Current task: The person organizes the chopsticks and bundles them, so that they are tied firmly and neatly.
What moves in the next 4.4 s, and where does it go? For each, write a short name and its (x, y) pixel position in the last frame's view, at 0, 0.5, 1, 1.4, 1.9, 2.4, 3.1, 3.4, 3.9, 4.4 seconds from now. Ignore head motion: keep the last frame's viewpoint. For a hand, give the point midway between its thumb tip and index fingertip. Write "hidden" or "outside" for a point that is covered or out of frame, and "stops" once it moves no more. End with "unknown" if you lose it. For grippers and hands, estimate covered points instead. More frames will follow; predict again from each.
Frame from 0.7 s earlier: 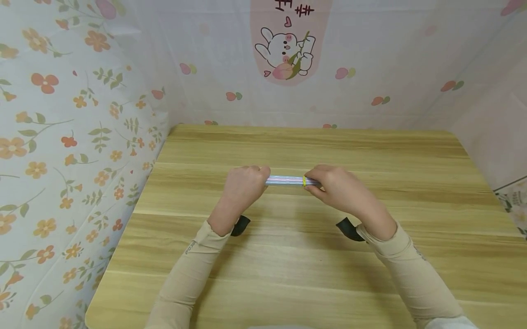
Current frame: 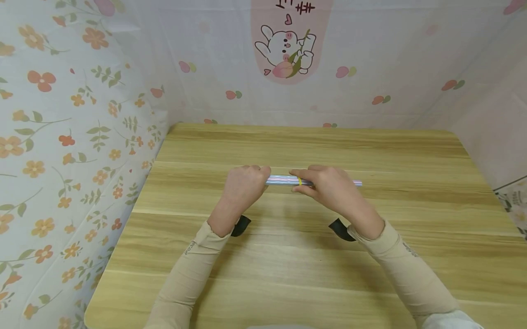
bundle of pastel striped chopsticks: (296, 181) (296, 180) (298, 180) (296, 180) (296, 180) (301, 182) (301, 184) (300, 187) (297, 191) (295, 194)
yellow rubber band: (301, 182) (299, 180) (299, 180) (296, 180) (297, 180) (302, 182) (301, 184) (300, 187) (297, 191) (295, 194)
left hand: (266, 178) (266, 178) (266, 181) (264, 181) (269, 182) (274, 186) (273, 186) (273, 188) (271, 192) (270, 196)
right hand: (295, 184) (291, 182) (304, 184) (316, 188) (324, 189) (330, 189) (335, 190) (334, 192) (330, 195) (327, 199)

